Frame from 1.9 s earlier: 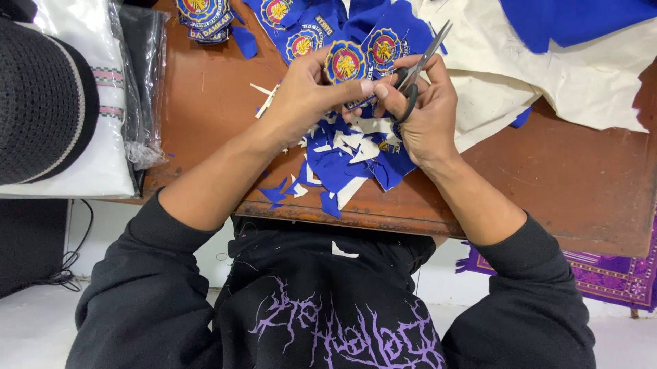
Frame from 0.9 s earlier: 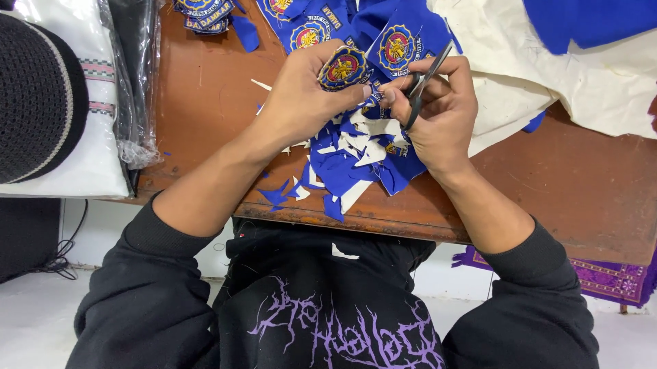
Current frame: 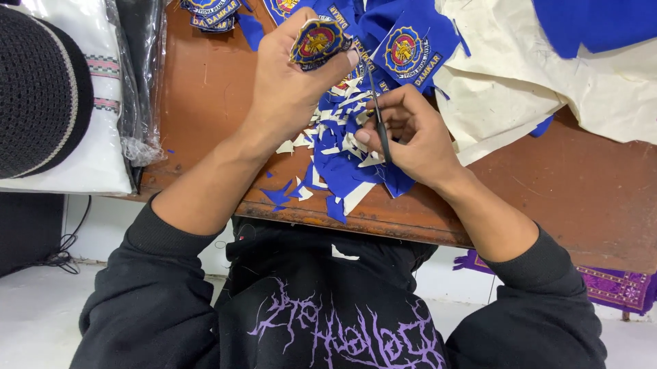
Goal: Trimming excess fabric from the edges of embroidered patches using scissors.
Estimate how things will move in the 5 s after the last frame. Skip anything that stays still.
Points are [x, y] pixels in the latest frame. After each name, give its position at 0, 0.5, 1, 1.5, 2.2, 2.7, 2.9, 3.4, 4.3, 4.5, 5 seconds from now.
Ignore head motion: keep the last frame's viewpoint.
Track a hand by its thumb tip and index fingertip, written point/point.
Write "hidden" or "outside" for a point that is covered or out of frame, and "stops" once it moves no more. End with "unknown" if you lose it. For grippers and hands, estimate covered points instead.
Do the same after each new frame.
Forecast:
black-handled scissors: [377, 111] [381, 107] [381, 105] [382, 104] [402, 96] [423, 87] [436, 78] [413, 92] [426, 92] [437, 83] [447, 74]
embroidered DAMKAR patch: [319, 45] [334, 56] [337, 57] [337, 57] [336, 49] [382, 96] [392, 89] [376, 101] [378, 101] [389, 90] [392, 107]
left hand: [357, 53]/[330, 56] [369, 67]/[337, 68] [371, 72]/[345, 73] [372, 72]/[344, 73] [372, 70]/[352, 81] [392, 130]/[390, 87] [378, 80]/[379, 95] [383, 87]/[367, 86] [373, 74]/[366, 90] [378, 69]/[377, 80] [386, 98]/[379, 98]
right hand: [357, 136]/[374, 111] [360, 133]/[381, 104] [361, 129]/[383, 105] [362, 128]/[383, 103] [375, 111]/[397, 95] [387, 105]/[414, 74] [396, 95]/[427, 70] [382, 110]/[410, 85] [387, 108]/[419, 78] [396, 97]/[428, 72] [413, 93]/[419, 67]

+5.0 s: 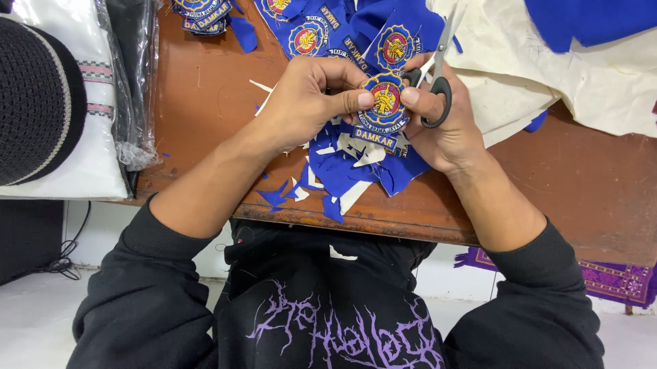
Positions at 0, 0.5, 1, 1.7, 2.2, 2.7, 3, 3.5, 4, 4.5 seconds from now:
black-handled scissors: [436, 72] [450, 63] [453, 64] [434, 83] [425, 98] [419, 120] [428, 128] [424, 136] stops
embroidered DAMKAR patch: [383, 107] [393, 87] [394, 86] [359, 47] [356, 35] [373, 48] [390, 67] [392, 77] stops
left hand: [376, 98]/[370, 98] [383, 111]/[372, 101] [382, 102]/[376, 101] [359, 64]/[348, 59] [359, 67]/[350, 54] [359, 66]/[343, 92] [368, 77]/[363, 80] [371, 81]/[365, 85] stops
right hand: [404, 92]/[409, 66] [414, 74]/[443, 53] [414, 73]/[448, 54] [412, 101]/[433, 67] [434, 118]/[428, 76] [429, 144]/[416, 114] [433, 150]/[422, 125] [428, 156]/[414, 128] [429, 150]/[416, 131] [426, 159]/[413, 135]

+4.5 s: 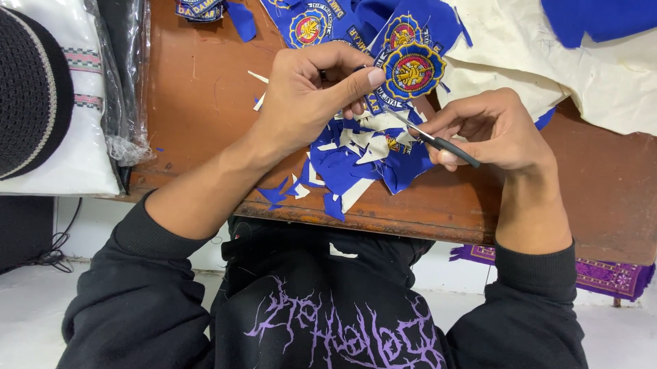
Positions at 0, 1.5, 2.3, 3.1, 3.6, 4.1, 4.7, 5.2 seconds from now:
embroidered DAMKAR patch: [406, 75] [411, 84] [411, 84] [413, 85] [414, 90] [414, 91] [411, 86] [411, 86]
left hand: [380, 76]/[374, 83] [386, 82]/[380, 95] [385, 83]/[384, 90] [388, 85]/[385, 97] [390, 87]/[386, 99] [388, 86]/[385, 96] stops
right hand: [434, 158]/[421, 133] [428, 157]/[417, 134] [438, 164]/[424, 147] [433, 164]/[420, 139] stops

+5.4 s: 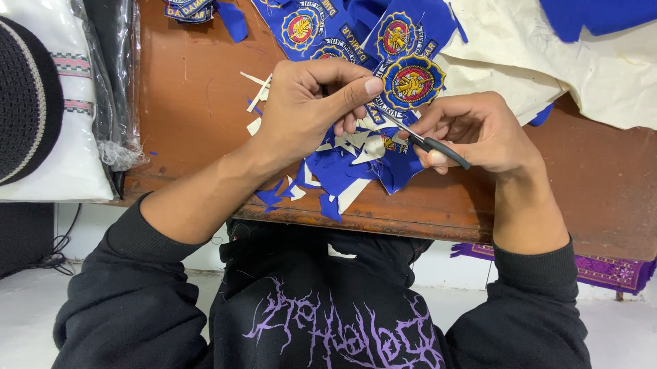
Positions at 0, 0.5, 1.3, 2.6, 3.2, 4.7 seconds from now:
black-handled scissors: [421, 139] [418, 139] [420, 139] [447, 58] [433, 53] [434, 60]
embroidered DAMKAR patch: [404, 87] [406, 89] [406, 89] [364, 42] [386, 74] [400, 86]
left hand: [379, 81]/[376, 95] [378, 83]/[376, 95] [379, 85]/[377, 96] [372, 76]/[366, 67] [381, 97]/[340, 109] [383, 101]/[385, 109]
right hand: [421, 160]/[414, 141] [421, 160]/[413, 139] [422, 161]/[414, 141] [439, 75]/[459, 73] [428, 85]/[457, 74] [412, 96]/[421, 108]

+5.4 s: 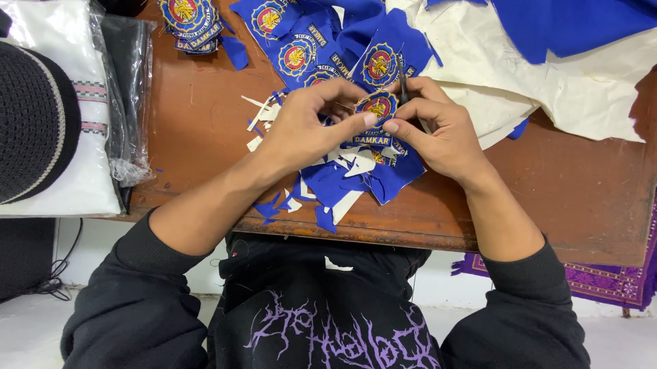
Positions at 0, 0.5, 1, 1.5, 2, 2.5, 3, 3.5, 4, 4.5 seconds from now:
black-handled scissors: [404, 94] [407, 87] [412, 89] [404, 113] [404, 131] [407, 138] [402, 138] stops
embroidered DAMKAR patch: [376, 114] [360, 107] [347, 105] [332, 92] [338, 104] [345, 115] stops
left hand: [371, 118]/[370, 98] [373, 119]/[358, 101] [366, 105]/[360, 101] [343, 81]/[343, 84] [352, 92]/[317, 121] [359, 102]/[359, 124] [359, 105]/[357, 126] [359, 103]/[364, 120] [358, 102]/[369, 115] [358, 102]/[335, 130]
right hand: [386, 124]/[393, 126] [390, 119]/[392, 123] [430, 91]/[409, 56] [393, 152]/[389, 93] [409, 157]/[378, 114] [411, 165]/[381, 125] [410, 165]/[379, 124] [408, 165]/[381, 124] [404, 164]/[384, 123] [404, 160]/[384, 126]

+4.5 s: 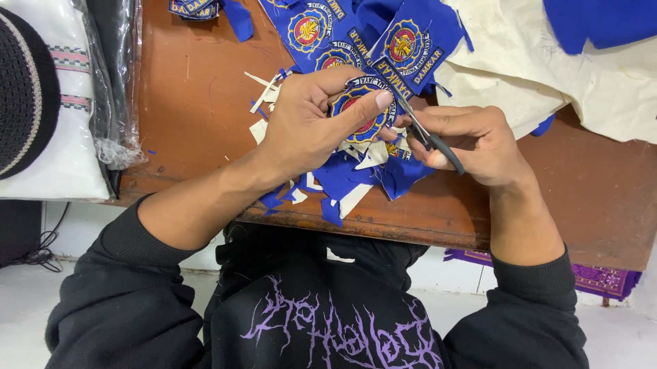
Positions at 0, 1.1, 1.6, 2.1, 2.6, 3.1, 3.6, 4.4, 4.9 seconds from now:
black-handled scissors: [423, 130] [419, 128] [421, 129] [419, 128] [415, 126] [418, 127] [415, 129] [414, 131] [408, 131]
embroidered DAMKAR patch: [366, 106] [365, 103] [367, 105] [366, 106] [365, 104] [366, 105] [357, 93] [369, 112] [367, 111]
left hand: [387, 94]/[356, 124] [384, 92]/[343, 121] [389, 98]/[387, 117] [389, 97]/[392, 114] [386, 94]/[372, 124] [388, 96]/[390, 115] [371, 81]/[354, 69] [384, 99]/[359, 103] [382, 96]/[354, 112]
right hand: [427, 159]/[406, 118] [421, 160]/[403, 117] [420, 161]/[402, 118] [420, 160]/[402, 119] [418, 160]/[403, 117] [420, 159]/[400, 115] [413, 163]/[396, 111] [410, 157]/[386, 118] [399, 154]/[384, 119]

